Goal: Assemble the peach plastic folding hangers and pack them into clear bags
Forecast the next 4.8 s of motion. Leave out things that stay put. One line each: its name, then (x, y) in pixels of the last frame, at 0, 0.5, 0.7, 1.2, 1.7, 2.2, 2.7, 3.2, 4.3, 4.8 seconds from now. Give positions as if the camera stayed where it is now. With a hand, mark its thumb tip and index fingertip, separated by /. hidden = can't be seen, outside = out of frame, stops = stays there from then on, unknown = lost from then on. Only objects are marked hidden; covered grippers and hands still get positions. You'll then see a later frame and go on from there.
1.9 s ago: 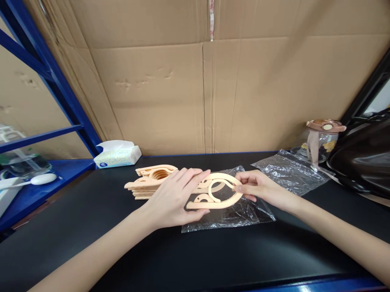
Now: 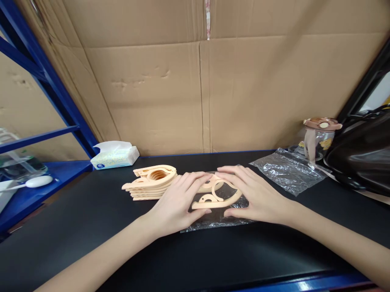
clear plastic bag: (219, 213) (219, 213) (219, 213) (224, 202) (224, 202) (224, 201) (224, 201) (224, 202) (235, 213) (235, 213)
peach folding hanger: (216, 192) (245, 173) (259, 179) (244, 196) (238, 202) (221, 204) (212, 206) (210, 215) stops
peach folding hanger: (152, 175) (152, 175) (152, 175) (152, 175) (152, 175) (152, 175) (152, 175) (152, 175) (154, 176) (184, 176)
left hand: (209, 208)/(214, 178) (205, 200)/(216, 187) (197, 199)/(208, 197) (197, 203)/(208, 197) (206, 212)/(212, 193) (209, 217)/(212, 192) (209, 219)/(212, 192) (200, 193)/(201, 176) (157, 184)/(160, 166) (188, 192)/(187, 165)
right hand: (227, 211)/(216, 175) (250, 184)/(238, 160) (264, 184)/(252, 164) (253, 204)/(241, 189) (256, 214)/(238, 189) (237, 214)/(221, 181) (232, 211)/(217, 179) (234, 196)/(224, 173) (236, 183)/(229, 170) (232, 180)/(228, 178)

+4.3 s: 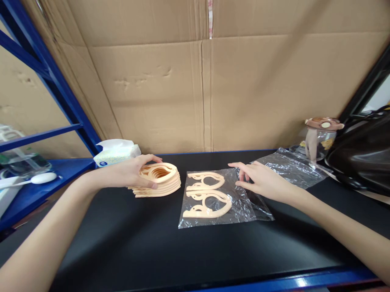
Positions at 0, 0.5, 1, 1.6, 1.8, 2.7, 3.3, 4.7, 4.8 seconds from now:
clear plastic bag: (227, 200) (227, 200) (227, 200) (227, 200) (227, 200) (227, 200) (227, 200) (236, 206) (235, 205)
peach folding hanger: (208, 204) (208, 204) (208, 204) (208, 204) (208, 204) (208, 204) (208, 204) (217, 209) (218, 208)
peach folding hanger: (156, 173) (186, 173) (219, 190) (221, 187) (221, 189) (221, 186) (245, 160) (234, 184) (229, 183)
left hand: (159, 181)/(161, 164) (189, 189)/(188, 162) (204, 202)/(212, 173) (200, 199)/(210, 173) (201, 205)/(210, 177) (209, 204)/(210, 172) (207, 204)/(216, 176) (209, 230)/(219, 207) (209, 230)/(219, 208)
right hand: (237, 181)/(229, 168) (232, 177)/(228, 175) (229, 188)/(231, 191) (232, 180)/(232, 185) (230, 184)/(231, 186) (230, 204)/(221, 168) (251, 172)/(246, 146) (238, 196)/(231, 172) (234, 196)/(228, 172)

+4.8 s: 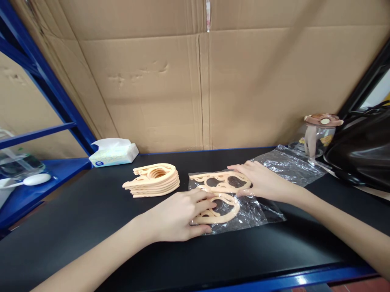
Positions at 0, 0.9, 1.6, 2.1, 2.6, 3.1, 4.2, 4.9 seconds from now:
peach folding hanger: (229, 182) (212, 184) stops
peach folding hanger: (152, 174) (152, 174) (152, 174) (152, 174) (152, 174) hidden (203, 181) (213, 185)
left hand: (210, 231)/(220, 208) (189, 190)/(198, 185) (196, 193)/(194, 189) (197, 190)/(194, 193) (196, 189)/(193, 193) (184, 190)/(187, 159) (205, 196)/(200, 164) (207, 207)/(204, 167)
right hand: (235, 195)/(228, 171) (228, 189)/(222, 169) (228, 188)/(223, 170) (226, 192)/(221, 167) (225, 192)/(222, 171) (227, 190)/(222, 166) (229, 183)/(224, 177) (233, 183)/(234, 189)

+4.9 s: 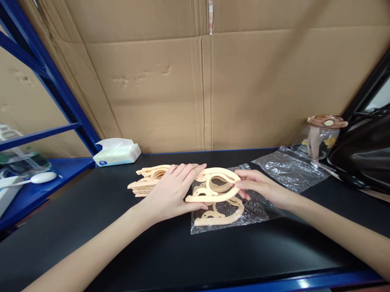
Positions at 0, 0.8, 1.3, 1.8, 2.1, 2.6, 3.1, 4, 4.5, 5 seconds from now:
clear plastic bag: (236, 206) (236, 206) (236, 206) (233, 200) (232, 201) (230, 202) (230, 201) (228, 200) (226, 197) (225, 195)
peach folding hanger: (220, 213) (220, 213) (220, 213) (220, 213) (218, 213) (214, 214) (211, 216) hidden hidden hidden
peach folding hanger: (214, 185) (218, 182) (232, 186) (265, 185) (248, 198) (244, 205) (238, 206) (220, 207) (213, 205) (212, 203)
left hand: (208, 207)/(205, 168) (205, 198)/(205, 171) (213, 210)/(216, 178) (205, 216)/(214, 200) (205, 219)/(214, 199) (203, 223)/(213, 200) (198, 220)/(213, 199) (198, 228)/(211, 193) (201, 223)/(210, 192) (201, 213)/(207, 185)
right hand: (234, 184)/(235, 189) (234, 184)/(232, 180) (237, 200)/(226, 174) (275, 194)/(257, 177) (262, 212)/(240, 188) (258, 210)/(234, 185) (267, 217)/(247, 197) (245, 218)/(224, 195) (235, 215)/(224, 196) (233, 184)/(230, 191)

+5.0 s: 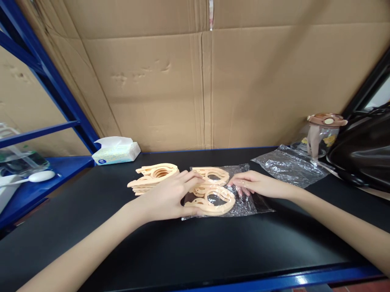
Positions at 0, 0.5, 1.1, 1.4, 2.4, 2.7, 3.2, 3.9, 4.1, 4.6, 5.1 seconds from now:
clear plastic bag: (225, 193) (226, 193) (235, 203) (235, 203) (235, 203) (235, 203) (231, 194) stops
peach folding hanger: (155, 173) (155, 173) (183, 169) (213, 200) (225, 184) (236, 179) (258, 179) (228, 183) (222, 183) (214, 183) (211, 180)
left hand: (202, 211)/(207, 183) (168, 179)/(168, 158) (193, 185)/(190, 158) (218, 220)/(220, 177) (213, 203)/(209, 167) (209, 203)/(212, 167) (193, 215)/(200, 205) (201, 203)/(208, 190) (202, 204)/(212, 188) (201, 205)/(217, 195) (196, 206)/(228, 202)
right hand: (233, 181)/(230, 189) (240, 168)/(236, 169) (239, 169)/(233, 167) (229, 192)/(227, 196) (230, 205)/(224, 164) (242, 196)/(232, 165) (276, 191)/(254, 170) (245, 196)/(229, 175) (236, 196)/(227, 178) (233, 186)/(222, 175) (243, 164)/(245, 166)

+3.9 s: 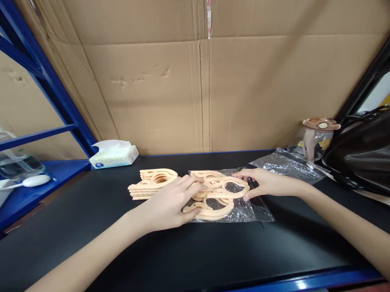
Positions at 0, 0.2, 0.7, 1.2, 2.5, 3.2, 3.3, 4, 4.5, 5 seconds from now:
clear plastic bag: (229, 198) (229, 198) (228, 198) (229, 196) (219, 194) (214, 194) (214, 194) (217, 174) (218, 160) (221, 160)
clear plastic bag: (286, 166) (286, 166) (286, 166) (286, 166) (286, 166) (286, 166) (286, 166) (286, 166) (308, 222) (258, 213)
peach folding hanger: (211, 208) (211, 208) (211, 208) (213, 207) hidden (209, 200) (209, 200) hidden hidden (215, 167)
peach folding hanger: (227, 187) (221, 188) (213, 187) (210, 185) (210, 182) (211, 185) (211, 185) (215, 167) (211, 157) (215, 158)
left hand: (200, 208)/(206, 194) (201, 209)/(211, 192) (199, 209)/(216, 200) (195, 211)/(227, 207) (234, 218)/(245, 208) (227, 221)/(226, 221) (228, 223)/(226, 221) (221, 188)/(230, 177) (227, 171)/(231, 156) (212, 228)/(217, 210)
right hand: (243, 201)/(228, 179) (235, 200)/(225, 182) (231, 191)/(221, 179) (241, 168)/(244, 170) (226, 190)/(216, 176) (225, 188)/(217, 171) (225, 186)/(217, 171) (248, 162)/(244, 155) (265, 193)/(271, 193) (248, 184)/(252, 191)

